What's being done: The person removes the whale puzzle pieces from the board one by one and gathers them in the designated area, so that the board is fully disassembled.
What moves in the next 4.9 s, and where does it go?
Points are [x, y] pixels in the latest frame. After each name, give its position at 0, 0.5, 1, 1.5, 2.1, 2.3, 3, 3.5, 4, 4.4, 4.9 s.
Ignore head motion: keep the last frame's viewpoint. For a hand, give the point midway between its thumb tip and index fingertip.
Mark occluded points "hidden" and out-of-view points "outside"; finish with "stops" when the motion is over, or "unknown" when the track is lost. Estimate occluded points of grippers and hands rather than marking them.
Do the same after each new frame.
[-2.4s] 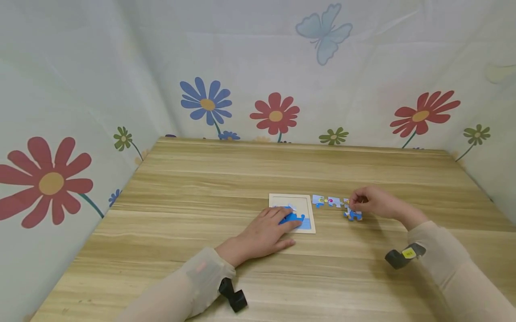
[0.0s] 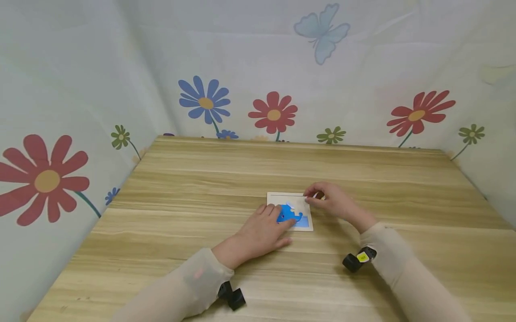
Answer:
blue whale body puzzle piece: [289, 211] [289, 211] [289, 212] [289, 211] [288, 212] [288, 211] [301, 202] [316, 203] [326, 208] [331, 213] [335, 215]
right hand: [299, 198] [287, 202] [285, 204] [284, 203] [284, 201] [284, 200] [298, 192] [312, 193] [322, 197] [327, 201] [330, 205]

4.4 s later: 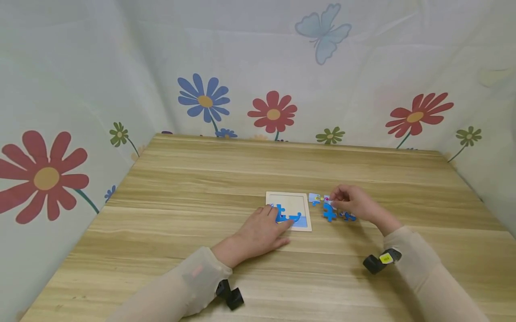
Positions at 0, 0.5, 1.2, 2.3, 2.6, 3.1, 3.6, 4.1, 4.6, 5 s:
right hand: [324, 202] [327, 205] [326, 205] [307, 199] [299, 199] [290, 200] [280, 203] [274, 206] stops

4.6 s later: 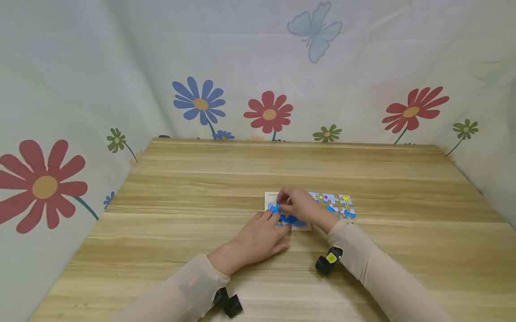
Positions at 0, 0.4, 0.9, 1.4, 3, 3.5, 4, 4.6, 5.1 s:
blue whale head puzzle piece: [275, 208] [275, 208] [276, 203] [286, 197] [312, 205] [315, 207] stops
right hand: [273, 204] [273, 203] [275, 199] [284, 192] [311, 199] [312, 202] [310, 204] stops

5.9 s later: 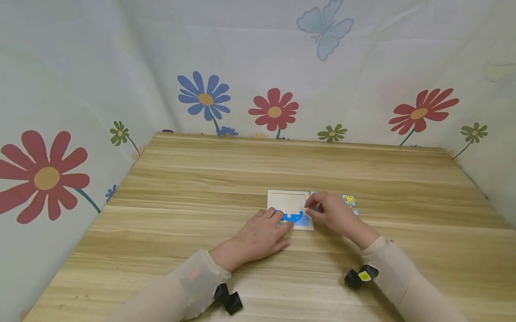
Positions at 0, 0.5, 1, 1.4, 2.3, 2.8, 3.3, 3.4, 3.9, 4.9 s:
blue corner puzzle piece: [302, 220] [301, 221] [302, 220] [302, 220] [303, 220] [313, 219] [335, 220] [340, 220] [354, 222] [356, 227]
right hand: [300, 209] [295, 212] [295, 213] [296, 212] [297, 209] [306, 208] [328, 208] [333, 208] [346, 210] [348, 217]

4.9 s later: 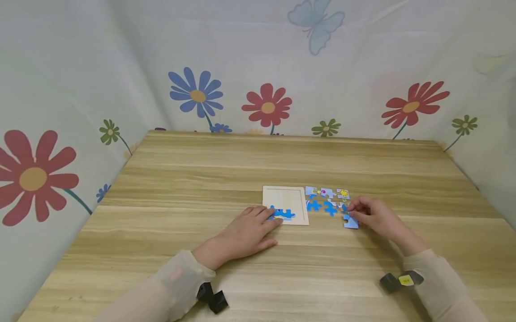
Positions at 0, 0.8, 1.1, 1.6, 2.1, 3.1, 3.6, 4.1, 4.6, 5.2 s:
right hand: [343, 211] [341, 215] [341, 214] [339, 204] [329, 197] [294, 203] [286, 210] stops

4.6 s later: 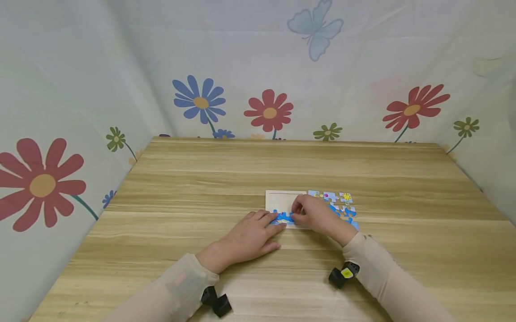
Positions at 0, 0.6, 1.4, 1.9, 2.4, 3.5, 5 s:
blue whale belly puzzle piece: [288, 218] [288, 217] [314, 207] [327, 215] [330, 223] stops
left hand: [278, 233] [278, 233] [278, 233] [276, 233] [276, 232] [276, 233] [271, 224]
right hand: [287, 213] [287, 211] [312, 201] [324, 208] [328, 216] [331, 218] [310, 210]

